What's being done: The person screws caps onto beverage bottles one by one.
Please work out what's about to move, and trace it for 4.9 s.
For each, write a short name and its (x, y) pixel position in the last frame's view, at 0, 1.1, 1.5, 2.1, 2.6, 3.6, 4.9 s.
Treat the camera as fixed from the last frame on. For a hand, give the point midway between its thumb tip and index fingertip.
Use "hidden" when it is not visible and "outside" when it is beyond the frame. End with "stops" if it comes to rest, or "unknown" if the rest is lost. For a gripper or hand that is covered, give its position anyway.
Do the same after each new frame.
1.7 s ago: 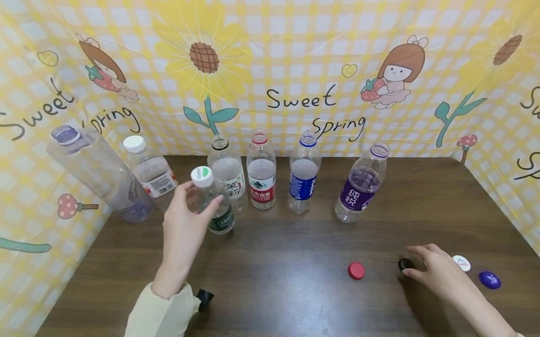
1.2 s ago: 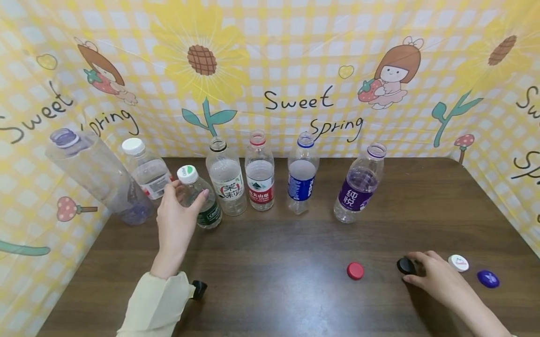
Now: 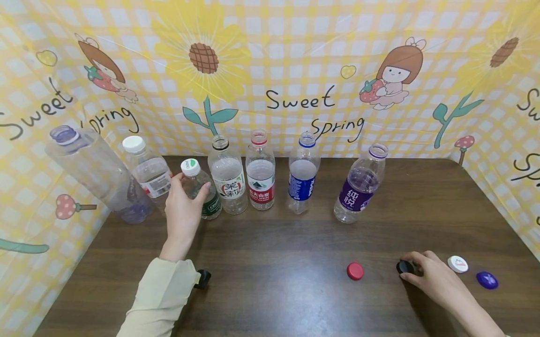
clear tea bottle with white label: (229, 177) (229, 177) (229, 177) (229, 178) (230, 184) (282, 223) (305, 237)
black bottle cap: (404, 268) (409, 267) (411, 259) (400, 256) (395, 250) (364, 201) (315, 201)
left hand: (189, 180) (188, 172) (207, 165) (217, 162) (218, 167) (273, 203) (300, 224)
right hand: (390, 265) (393, 264) (396, 259) (386, 256) (380, 252) (348, 204) (304, 205)

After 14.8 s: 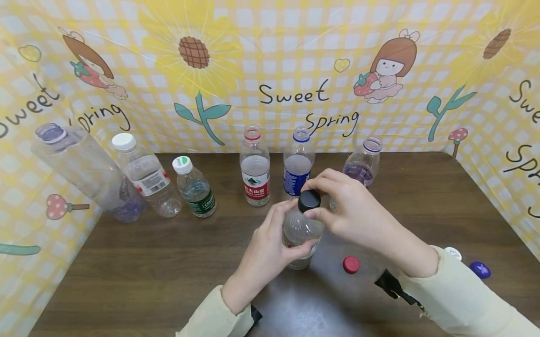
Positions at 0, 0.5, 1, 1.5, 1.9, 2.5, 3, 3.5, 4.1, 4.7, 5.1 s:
clear tea bottle with white label: (302, 233) (302, 234) (304, 233) (303, 232) (286, 223) (234, 193) (228, 184) (227, 181) stops
black bottle cap: (309, 200) (309, 200) (309, 201) (307, 197) (285, 186) (224, 156) (218, 150) (218, 147) stops
left hand: (297, 220) (297, 221) (297, 220) (295, 218) (276, 206) (222, 178) (216, 168) (215, 166) (214, 164) (210, 163) (207, 161)
right hand: (294, 203) (294, 203) (295, 203) (302, 196) (328, 215) (338, 258) (339, 267) stops

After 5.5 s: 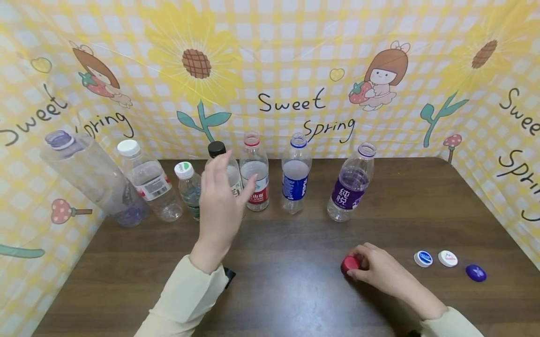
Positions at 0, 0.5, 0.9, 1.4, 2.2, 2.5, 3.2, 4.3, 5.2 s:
red-label water bottle: (255, 174) (255, 174) (255, 174) (260, 174) (265, 178) (263, 184) (279, 212) (297, 237) (296, 237)
red bottle cap: (350, 264) (358, 247) (359, 244) (355, 247) (352, 239) (350, 232) (336, 208) (302, 201) (302, 201)
left hand: (233, 165) (251, 150) (251, 141) (246, 137) (251, 145) (252, 154) (272, 187) (292, 210) (294, 215)
right hand: (337, 265) (344, 248) (345, 245) (341, 250) (338, 242) (335, 234) (322, 210) (293, 201) (295, 203)

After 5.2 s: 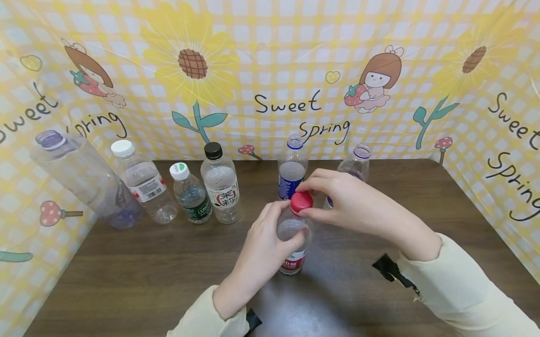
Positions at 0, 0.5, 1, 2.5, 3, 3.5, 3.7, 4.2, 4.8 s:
right hand: (292, 204) (287, 198) (285, 195) (283, 195) (285, 198) stops

